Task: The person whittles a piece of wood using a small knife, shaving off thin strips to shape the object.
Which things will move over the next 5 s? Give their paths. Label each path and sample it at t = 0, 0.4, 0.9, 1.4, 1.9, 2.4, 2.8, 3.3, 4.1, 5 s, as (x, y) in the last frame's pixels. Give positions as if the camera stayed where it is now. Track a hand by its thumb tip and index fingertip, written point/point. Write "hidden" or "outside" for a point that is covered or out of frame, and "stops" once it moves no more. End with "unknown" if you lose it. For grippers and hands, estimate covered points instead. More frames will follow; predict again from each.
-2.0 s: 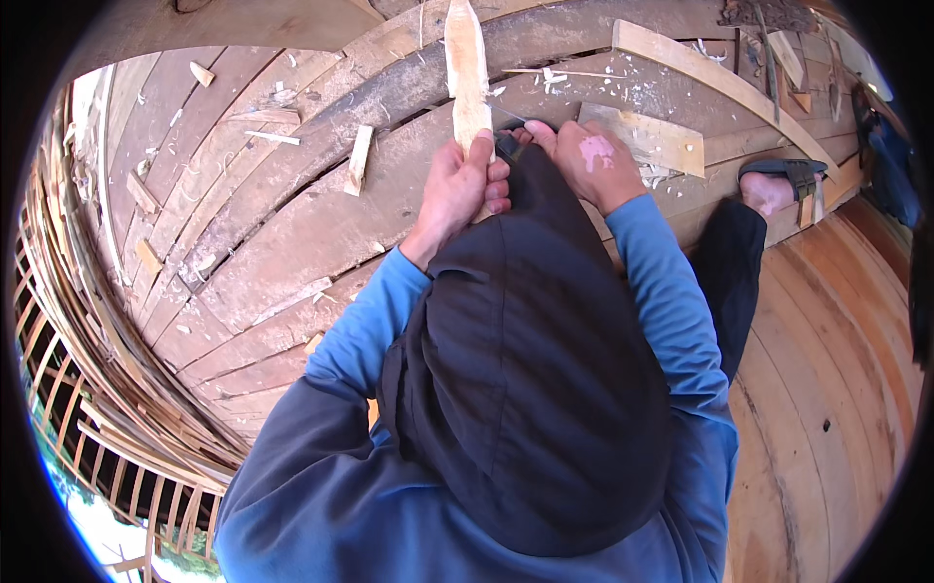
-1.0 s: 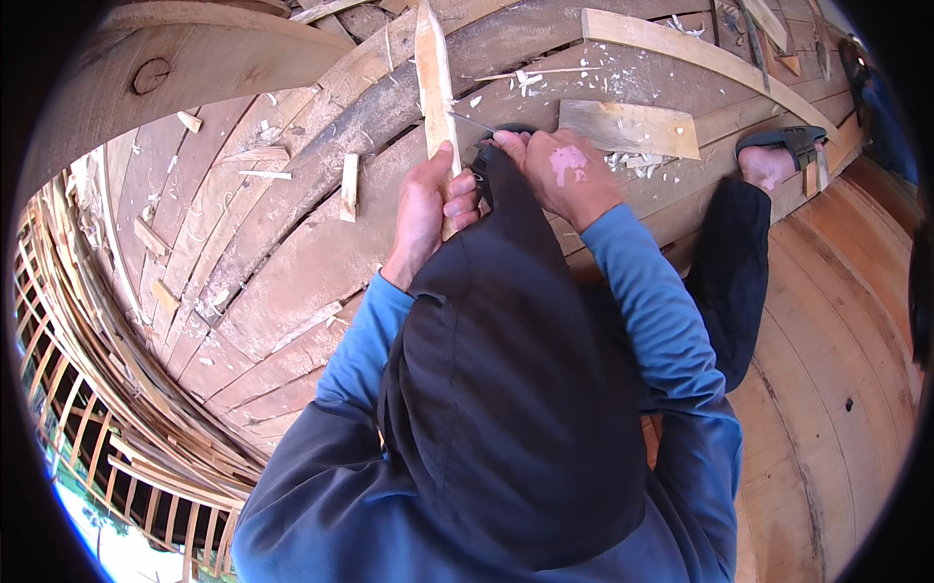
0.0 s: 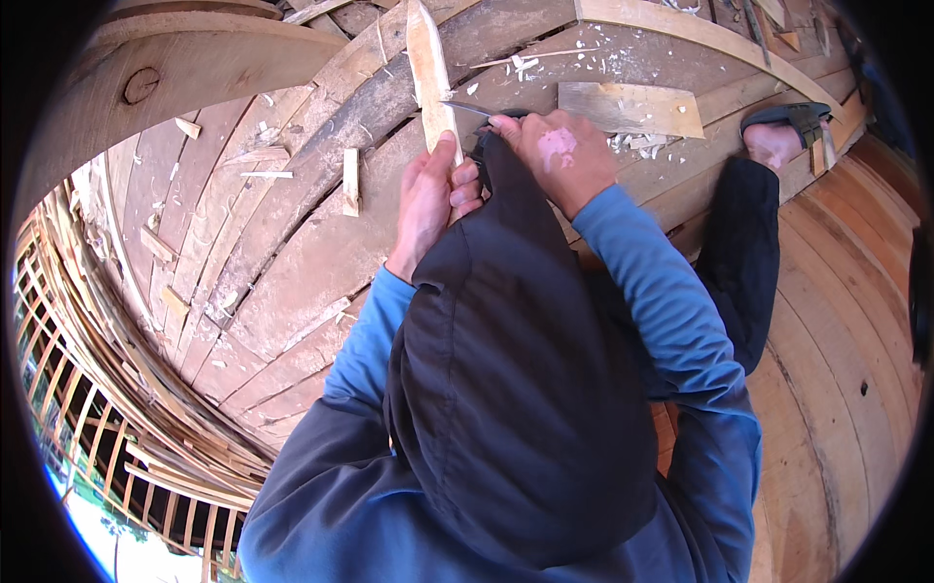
pointed wooden stick: (433, 90) (431, 93) (442, 91) (437, 68) (443, 59) (448, 46) (444, 41) (449, 41) (431, 62) (450, 90)
small knife: (486, 114) (484, 121) (489, 112) (519, 103) hidden hidden hidden hidden hidden (510, 119)
left hand: (448, 132)/(460, 151) (452, 132)/(458, 153) (462, 129)/(470, 151) (465, 106)/(481, 118) (476, 102)/(493, 108) (475, 86)/(492, 91) (478, 77)/(498, 88) (476, 76)/(498, 83) (468, 96)/(493, 109) (478, 127)/(494, 135)
right hand: (502, 125)/(533, 137) (502, 127)/(524, 143) (501, 127)/(528, 142) (518, 120)/(511, 95) (526, 104)/(539, 110) (540, 79)/(557, 92) (560, 69)/(577, 82) (576, 72)/(591, 86) (561, 98)/(568, 107) (520, 120)/(529, 140)

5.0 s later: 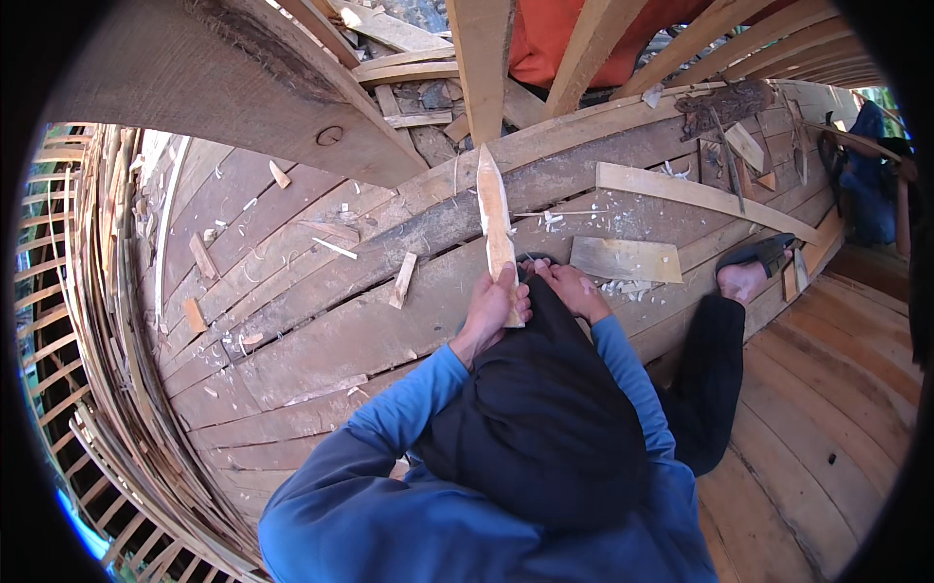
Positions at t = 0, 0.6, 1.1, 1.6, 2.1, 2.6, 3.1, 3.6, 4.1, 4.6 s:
left hand: (510, 262)/(520, 271) (496, 268)/(499, 279) (498, 264)/(500, 285) (498, 262)/(500, 281) (498, 263)/(501, 280) (502, 264)/(502, 279) (512, 261)/(515, 279) (514, 264)/(526, 271) stops
right hand: (539, 263)/(542, 279) (539, 261)/(562, 277) (533, 264)/(554, 282) (534, 263)/(552, 280) (530, 261)/(548, 282) (532, 266)/(549, 286) (532, 263)/(528, 292) (544, 271)/(555, 290) (530, 259)/(538, 272) (536, 263)/(536, 277)

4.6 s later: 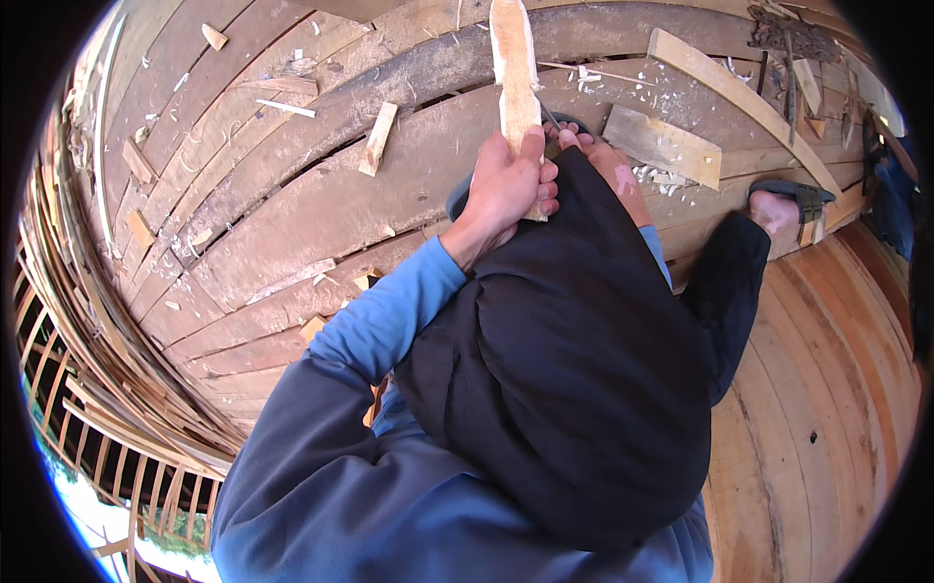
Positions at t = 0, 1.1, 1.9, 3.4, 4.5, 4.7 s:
small knife: (555, 122) (552, 117) (542, 117) (550, 118) (565, 119) (577, 123)
left hand: (543, 126)/(557, 141) (538, 130)/(553, 143) (535, 126)/(535, 148) (497, 120)/(526, 153) (508, 121)/(530, 152) (511, 120)/(531, 151)
right hand: (569, 129)/(561, 144) (565, 129)/(564, 148) (555, 123)/(556, 138) (572, 132)/(591, 152) (578, 129)/(595, 168) (591, 137)/(593, 122)

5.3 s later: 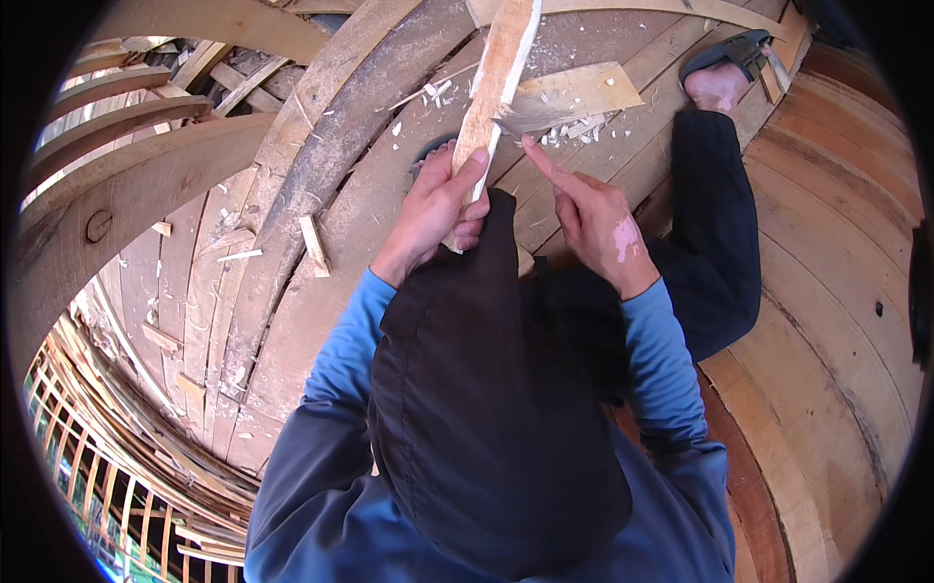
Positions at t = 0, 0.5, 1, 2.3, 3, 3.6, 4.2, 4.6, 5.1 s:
pointed wooden stick: (486, 105) (571, 78) (538, 66) (439, 123) (475, 127) (440, 129) (438, 132) (446, 130) (451, 126)
small knife: (520, 137) (588, 139) (601, 161) (458, 167) (471, 184) (465, 182) (466, 179) (469, 179) (475, 172)
left hand: (485, 151)/(487, 170) (554, 157)/(559, 139) (523, 164)/(536, 156) (428, 182)/(438, 177) (454, 186)/(464, 186) (430, 187)/(439, 187) (430, 184)/(443, 193) (448, 188)/(452, 197) (453, 183)/(452, 214)
right hand: (564, 197)/(530, 141) (603, 219)/(601, 146) (624, 236)/(603, 159) (494, 224)/(468, 178) (501, 236)/(478, 193) (502, 230)/(478, 183) (499, 226)/(477, 180) (508, 235)/(478, 184) (517, 231)/(485, 176)

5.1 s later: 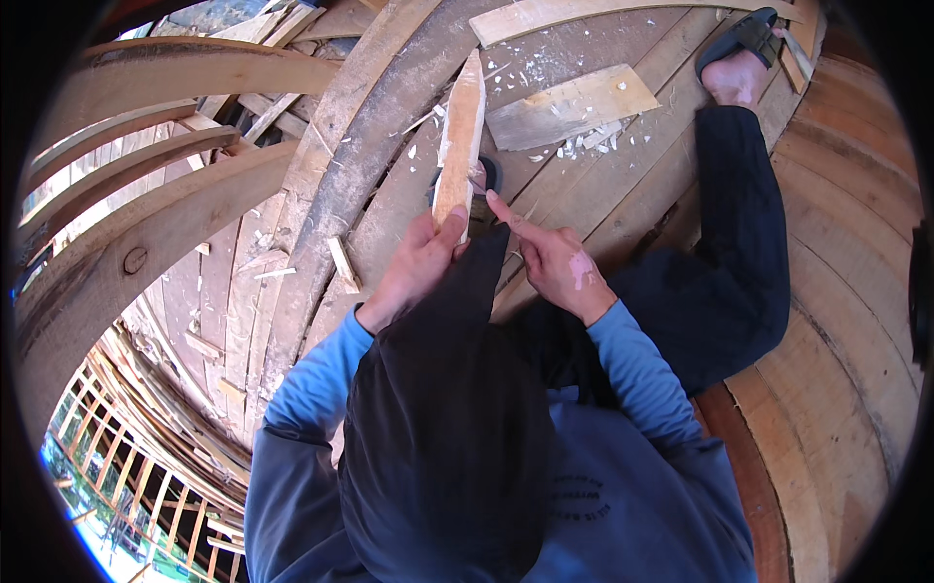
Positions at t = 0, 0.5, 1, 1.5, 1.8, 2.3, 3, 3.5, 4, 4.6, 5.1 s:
pointed wooden stick: (458, 149) (465, 151) (464, 150) (477, 157) (476, 154) (478, 157) (473, 154) (463, 151) (436, 148) stops
small knife: (486, 192) (491, 191) (488, 192) (508, 196) (513, 185) (500, 184) (495, 179) (501, 192) (493, 185) (474, 174) (478, 170)
left hand: (463, 205)/(465, 235) (464, 203)/(473, 235) (460, 204)/(467, 231) (490, 201)/(492, 221) (492, 202)/(492, 224) (489, 197)/(492, 224) (476, 197)/(484, 223) (458, 198)/(476, 213) (413, 195)/(437, 208) (415, 194)/(440, 220) (422, 192)/(435, 228)
right hand: (533, 248)/(494, 196) (522, 246)/(499, 195) (532, 242)/(499, 192) (541, 243)/(515, 199) (554, 220)/(519, 187) (532, 239)/(509, 185) (539, 229)/(507, 183) (525, 241)/(517, 191) (516, 197)/(525, 195) (496, 187)/(508, 183) (497, 187)/(507, 179)

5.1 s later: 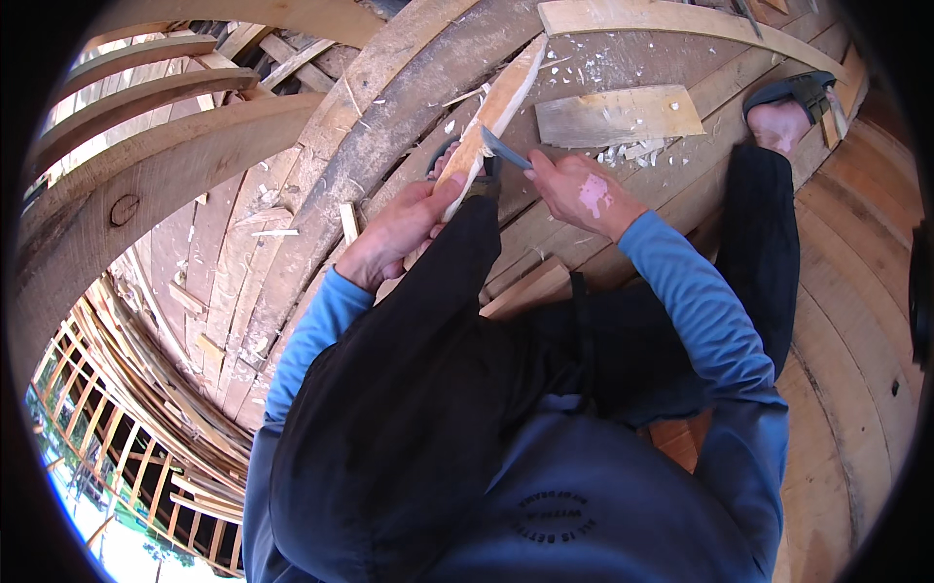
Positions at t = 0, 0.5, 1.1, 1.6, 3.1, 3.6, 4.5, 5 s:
pointed wooden stick: (483, 131) (484, 132) (490, 131) (480, 134) (488, 143) (485, 141) (478, 160) (479, 155)
left hand: (459, 172)/(465, 212) (462, 178)/(459, 226) (472, 190)/(467, 230) (467, 182)/(470, 229) (477, 192)/(467, 217) (486, 225)/(478, 183) (487, 221)/(488, 196) (483, 224)/(485, 214)

